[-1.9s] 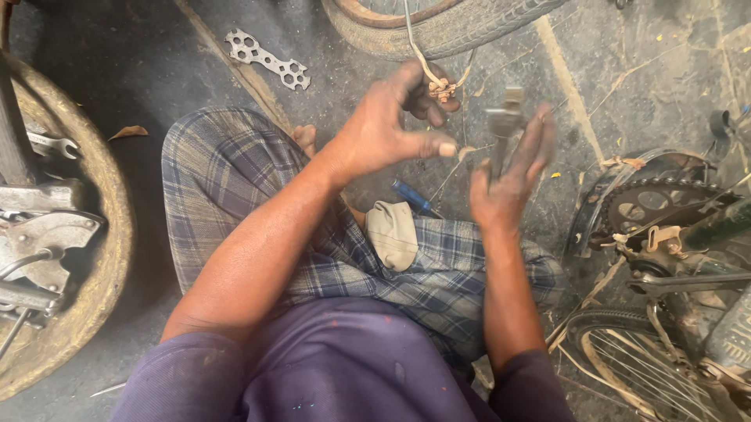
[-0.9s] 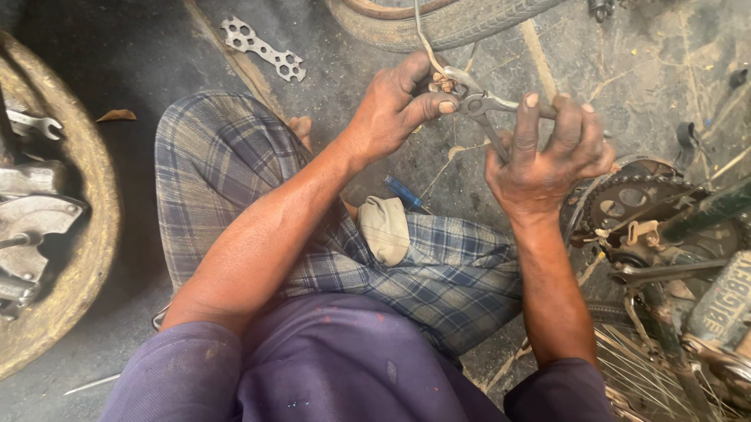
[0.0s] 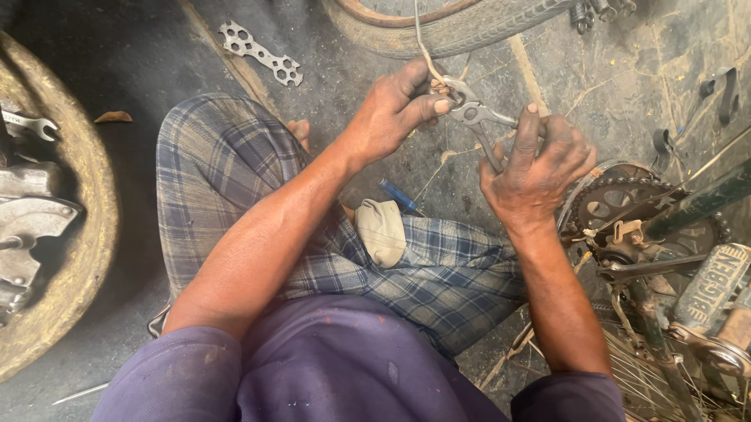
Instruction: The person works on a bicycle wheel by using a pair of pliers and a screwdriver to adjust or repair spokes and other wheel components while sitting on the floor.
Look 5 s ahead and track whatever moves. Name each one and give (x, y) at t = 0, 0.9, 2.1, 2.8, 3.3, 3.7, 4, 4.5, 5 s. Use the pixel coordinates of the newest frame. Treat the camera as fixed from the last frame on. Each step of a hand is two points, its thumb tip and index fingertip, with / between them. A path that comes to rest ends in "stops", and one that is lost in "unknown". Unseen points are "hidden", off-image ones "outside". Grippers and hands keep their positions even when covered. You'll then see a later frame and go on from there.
left hand: (451, 106)/(447, 80) (454, 103)/(458, 74) (453, 101)/(459, 77) (507, 112)/(522, 102) (483, 108)/(516, 96) (479, 106)/(511, 111) (485, 98)/(512, 112) (503, 87)/(505, 114) (515, 110)/(519, 121)
right hand: (505, 144)/(533, 111) (510, 145)/(557, 111) (504, 137)/(550, 109) (498, 128)/(535, 103) (482, 150)/(537, 106) (494, 137)/(534, 113) (482, 137)/(540, 122) (494, 123)/(545, 116) (502, 129)/(545, 118)

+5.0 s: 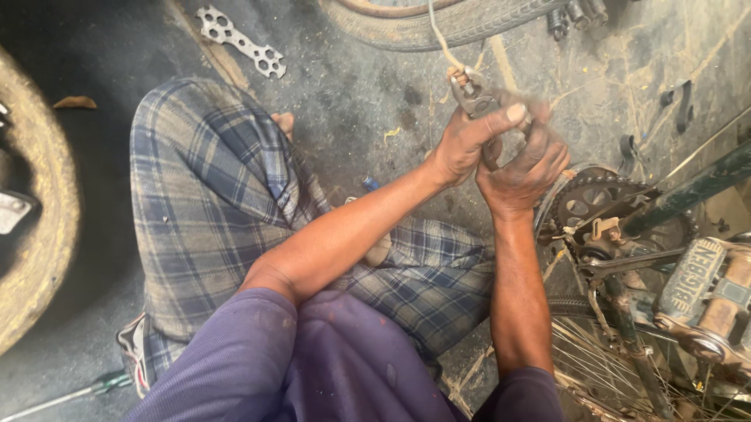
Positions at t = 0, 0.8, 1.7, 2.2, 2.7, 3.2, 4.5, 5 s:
metal pliers: (485, 113) (501, 223) (513, 130) (494, 117) (483, 108) (480, 91) (512, 131) (535, 175)
left hand: (512, 113)/(514, 123) (481, 174)/(437, 157) (447, 80)/(424, 94) (469, 126)/(469, 126) (463, 119)/(462, 127) (470, 115)/(478, 114) (452, 178)/(434, 170) (431, 185)/(407, 167)
right hand: (495, 132)/(536, 122) (432, 250)/(426, 225) (463, 208)/(471, 152) (439, 197)/(455, 149) (442, 191)/(440, 163) (465, 181)/(488, 125) (421, 209)/(407, 185) (416, 214)/(399, 186)

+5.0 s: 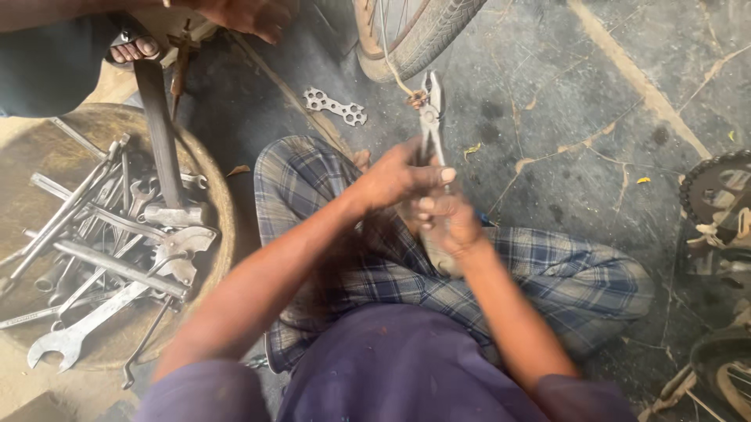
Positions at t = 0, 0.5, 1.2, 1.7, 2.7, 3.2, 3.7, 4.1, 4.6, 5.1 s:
metal pliers: (431, 131) (420, 143) (404, 178) (406, 175) (413, 146) (413, 146) (413, 146) (422, 165) (452, 153) (444, 153)
left hand: (449, 174)/(433, 163) (437, 114)/(434, 99) (469, 106)/(464, 81) (456, 107)/(457, 72) (459, 113)/(454, 92) (459, 112)/(456, 92) (436, 74)/(448, 100) (433, 76)/(447, 93) (431, 98)/(450, 104) (457, 137)/(459, 83)
right hand: (431, 204)/(417, 180) (445, 211)/(429, 174) (422, 205)/(418, 197) (413, 204)/(413, 201) (442, 153)/(450, 138) (471, 68)/(462, 68) (481, 84)/(460, 94) (408, 201)/(431, 183) (462, 162)/(453, 163) (439, 232)/(446, 173)

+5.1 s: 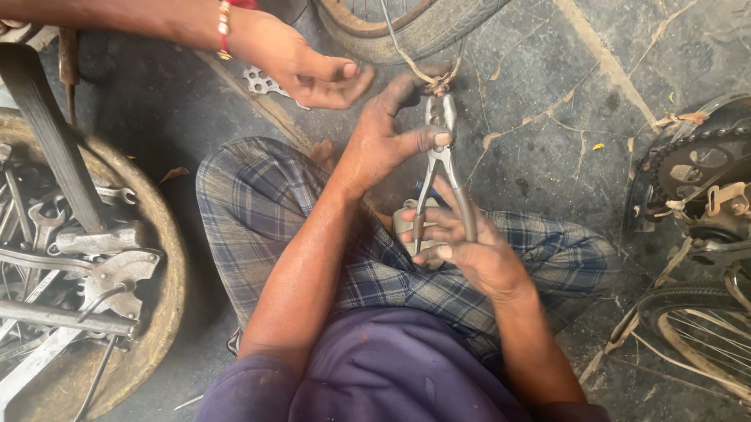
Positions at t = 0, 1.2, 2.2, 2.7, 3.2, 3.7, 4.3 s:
metal pliers: (440, 164) (434, 152) (428, 129) (427, 122) (425, 119) (424, 121) (454, 113)
left hand: (451, 141)/(443, 71) (421, 112)/(425, 66) (427, 116)/(437, 99) (448, 130)/(463, 127) (477, 153)/(424, 124) (478, 178)/(416, 154) (491, 162)/(490, 137)
right hand: (443, 249)/(435, 174) (485, 228)/(416, 192) (465, 220)/(419, 158) (452, 193)/(417, 181) (438, 192)/(418, 202) (428, 200)/(412, 200) (441, 189)/(440, 172)

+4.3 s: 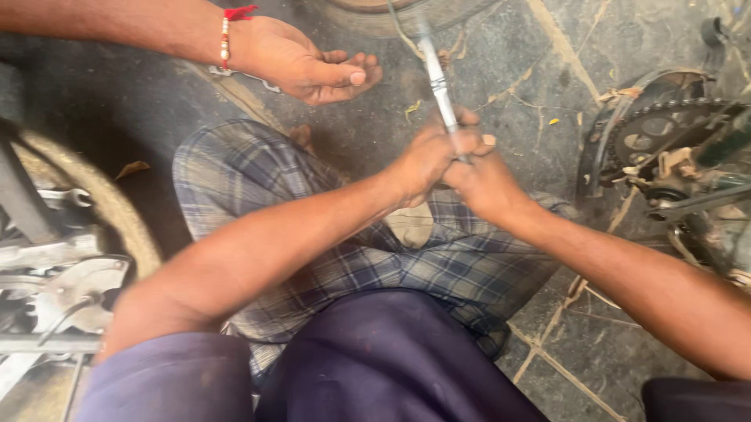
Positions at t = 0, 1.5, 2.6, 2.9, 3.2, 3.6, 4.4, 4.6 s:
metal pliers: (441, 96) (429, 185) (408, 208) (379, 202) stops
blue-handled screwdriver: (412, 172) (412, 172) (412, 172) (412, 172) (409, 176) (404, 174) (393, 170) (390, 173)
left hand: (479, 139)/(474, 119) (436, 84)/(435, 62) (431, 100)/(420, 99) unknown
right hand: (434, 167)/(432, 151) (443, 206)/(411, 192) (418, 220)/(411, 207) (425, 173)/(433, 168) (425, 180)/(426, 165) (448, 134)/(446, 138) (430, 169)/(432, 163) (415, 190)/(421, 175)

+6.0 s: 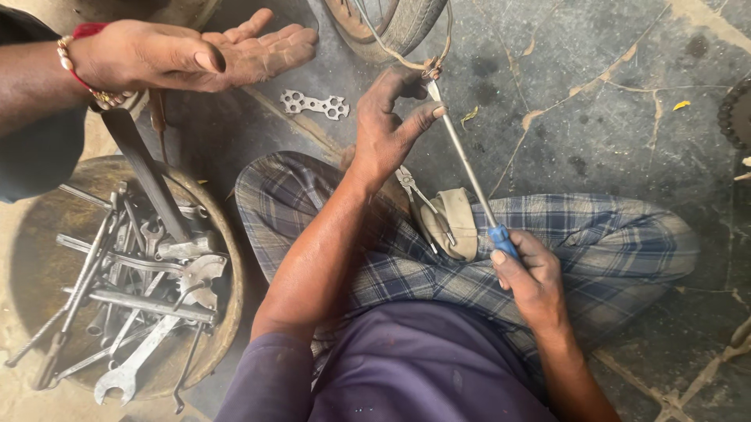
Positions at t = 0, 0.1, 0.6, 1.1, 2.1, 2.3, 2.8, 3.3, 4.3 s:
blue-handled screwdriver: (475, 185) (474, 184) (472, 185) (458, 181) (464, 174) (467, 175) (440, 199) (416, 215) (317, 314)
left hand: (446, 111)/(425, 76) (446, 112)/(424, 78) (445, 108)/(424, 78) (446, 99)/(422, 72) (433, 82)/(423, 53) (440, 84)/(428, 62) (458, 81)/(446, 60) (482, 97)/(465, 91) (486, 99)/(470, 86)
right hand: (495, 253)/(490, 243) (493, 252)/(490, 242) (500, 243)/(485, 232) (491, 241)/(469, 238) (487, 233)/(487, 217) (486, 236)/(486, 221) (470, 234)/(475, 223) (458, 247)/(464, 232) (240, 343)/(203, 295)

